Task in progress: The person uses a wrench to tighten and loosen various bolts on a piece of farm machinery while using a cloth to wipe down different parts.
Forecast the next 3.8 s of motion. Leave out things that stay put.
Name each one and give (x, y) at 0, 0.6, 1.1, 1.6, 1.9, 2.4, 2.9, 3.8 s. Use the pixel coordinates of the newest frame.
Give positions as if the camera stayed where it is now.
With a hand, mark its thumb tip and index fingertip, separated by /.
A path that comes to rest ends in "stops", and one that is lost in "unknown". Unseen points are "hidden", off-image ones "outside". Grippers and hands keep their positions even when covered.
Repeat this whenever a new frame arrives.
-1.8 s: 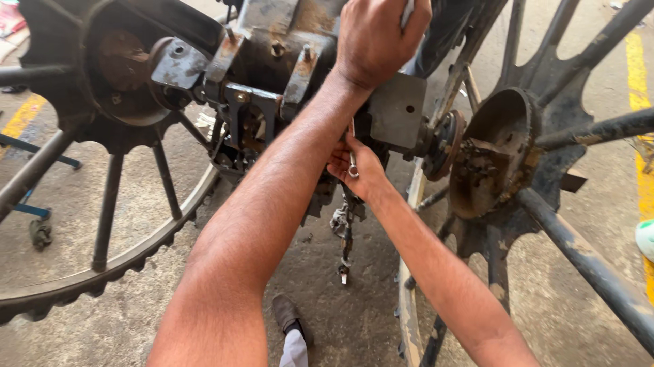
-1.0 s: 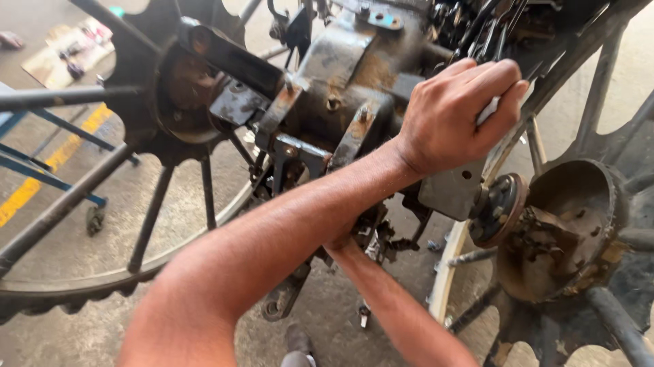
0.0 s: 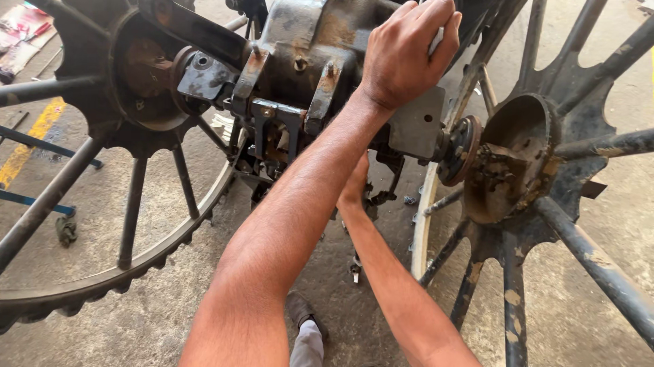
silver ring wrench with red and yellow labels: hidden (367, 172) (381, 147) (389, 143) (375, 160) (373, 157) (369, 152) hidden
white cloth rag: (436, 43) (438, 46) (438, 49) (437, 47) (435, 45) (431, 50) (429, 51) (436, 58)
left hand: (458, 20)/(448, 25) (458, 22)/(447, 28) (458, 23)/(447, 31) (457, 21)/(447, 28) (457, 21)/(446, 27) (452, 27)/(440, 35) (449, 28)/(438, 41) (460, 30)/(443, 43)
right hand: (346, 146)/(348, 134) (370, 161)/(366, 159) (387, 161)/(383, 158) (395, 155)/(386, 151) (378, 155)/(368, 152) (372, 172)/(363, 159) (367, 168)/(364, 175) (343, 158)/(340, 164)

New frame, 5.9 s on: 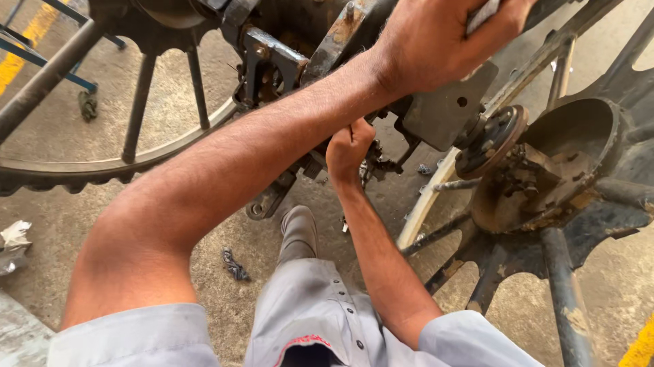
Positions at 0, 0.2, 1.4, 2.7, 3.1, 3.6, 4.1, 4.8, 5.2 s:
silver ring wrench with red and yellow labels: hidden hidden hidden hidden (359, 179) (363, 180) (349, 173) (348, 170) (370, 209)
white cloth rag: hidden (488, 38) (496, 21) (540, 7) (544, 25) (553, 10) (532, 5) outside outside
right hand: (344, 119)/(336, 124) (337, 121)/(335, 134) (318, 113)/(344, 101) (348, 112)/(349, 104) (359, 183)/(348, 182) (358, 196)/(349, 192) (341, 176)/(335, 191) (338, 176)/(342, 192) (365, 213)/(351, 223)

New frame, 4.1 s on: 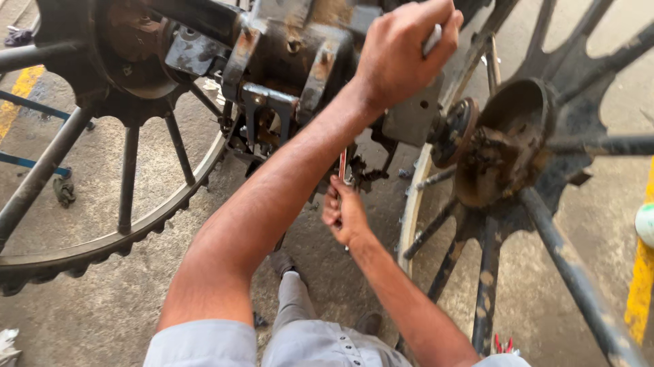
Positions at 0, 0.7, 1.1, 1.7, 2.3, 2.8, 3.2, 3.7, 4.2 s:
silver ring wrench with red and yellow labels: (342, 173) (340, 172) (367, 192) (484, 64) (451, 104) (428, 85) (196, 130) (230, 142) hidden
white cloth rag: (432, 40) (432, 23) (448, 33) (444, 30) outside outside (133, 3) outside outside
left hand: (459, 19)/(445, 26) (466, 0)/(451, 7) (471, 14)/(452, 24) (465, 7)/(456, 18) outside outside outside outside outside
right hand: (336, 177)/(334, 190) (334, 179)/(339, 190) (364, 195)/(355, 207) (449, 88)/(444, 86) (431, 82)/(430, 95) (414, 83)/(419, 85) (196, 130)/(195, 127) (252, 105)/(250, 111) (217, 66)/(222, 76)

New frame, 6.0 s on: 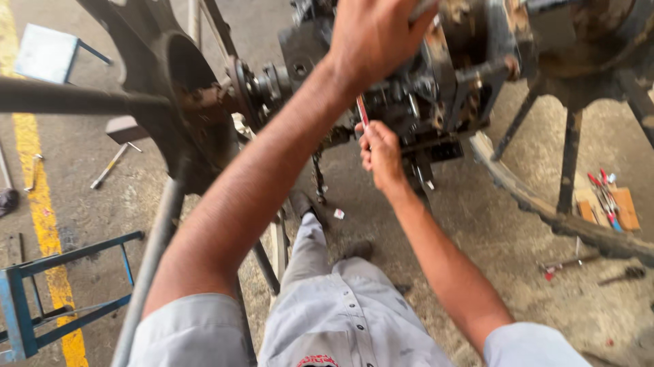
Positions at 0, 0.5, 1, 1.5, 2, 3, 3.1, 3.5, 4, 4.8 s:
silver ring wrench with red and yellow labels: (364, 117) (375, 92) (346, 101) (319, 22) (309, 72) outside outside outside outside outside
white cloth rag: (422, 8) (421, 15) (420, 21) (419, 29) (415, 30) (397, 34) (396, 33) (392, 34) (390, 37) (398, 41)
right hand: (368, 128)/(359, 131) (381, 102)/(370, 106) (345, 108)/(337, 111) (302, 7)/(296, 1) (303, 99)/(298, 105) (464, 37)/(482, 5) (455, 49)/(477, 15) (462, 17)/(476, 7) (458, 19)/(477, 11) (367, 98)/(375, 96)

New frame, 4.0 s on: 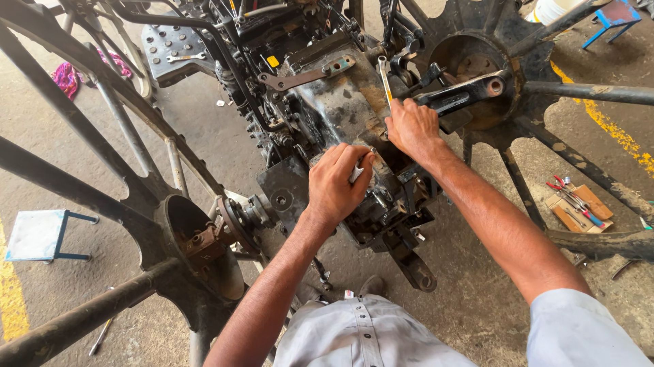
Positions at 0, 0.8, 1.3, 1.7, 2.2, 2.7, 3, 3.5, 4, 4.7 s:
white cloth rag: (356, 174) (362, 176) (359, 179) (358, 188) (353, 180) (344, 174) (369, 181) (336, 148) (315, 156) (316, 161)
left hand: (371, 155)/(366, 155) (377, 160)/(370, 156) (375, 167)/(369, 161) (376, 174)/(369, 166) (369, 170)/(365, 159) (359, 156)/(354, 152) (367, 161)/(369, 152) (307, 160)/(304, 130) (303, 180)/(298, 169) (332, 181)/(335, 163)
right hand: (388, 120)/(399, 110) (340, 191)/(345, 187) (333, 195)/(337, 195) (333, 199)/(338, 193) (333, 210)/(338, 192) (328, 185)/(335, 168) (365, 165)/(361, 145) (340, 167)/(344, 163) (329, 141)/(325, 137) (328, 145)/(324, 138)

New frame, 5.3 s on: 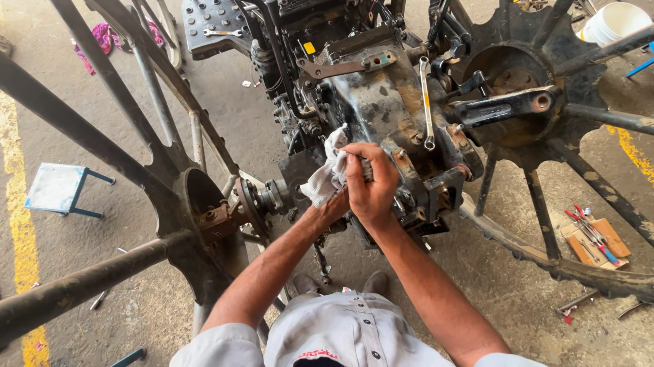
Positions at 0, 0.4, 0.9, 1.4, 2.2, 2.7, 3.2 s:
silver ring wrench with red and yellow labels: (426, 103) (426, 103) (426, 103) (422, 106) (401, 253) (366, 198) (361, 198)
white cloth rag: (329, 171) (333, 172) (385, 153) (385, 161) hidden hidden hidden
left hand: (365, 175)/(362, 165) (338, 174)/(340, 168) (379, 156)/(380, 156) (384, 155)/(375, 166) (411, 157)/(409, 155) unknown
right hand: (352, 153)/(350, 149) (364, 152)/(357, 148) (398, 152)/(387, 119) (421, 121)/(428, 107) (412, 270)/(399, 267) (372, 204)/(364, 206) (363, 198)/(355, 202)

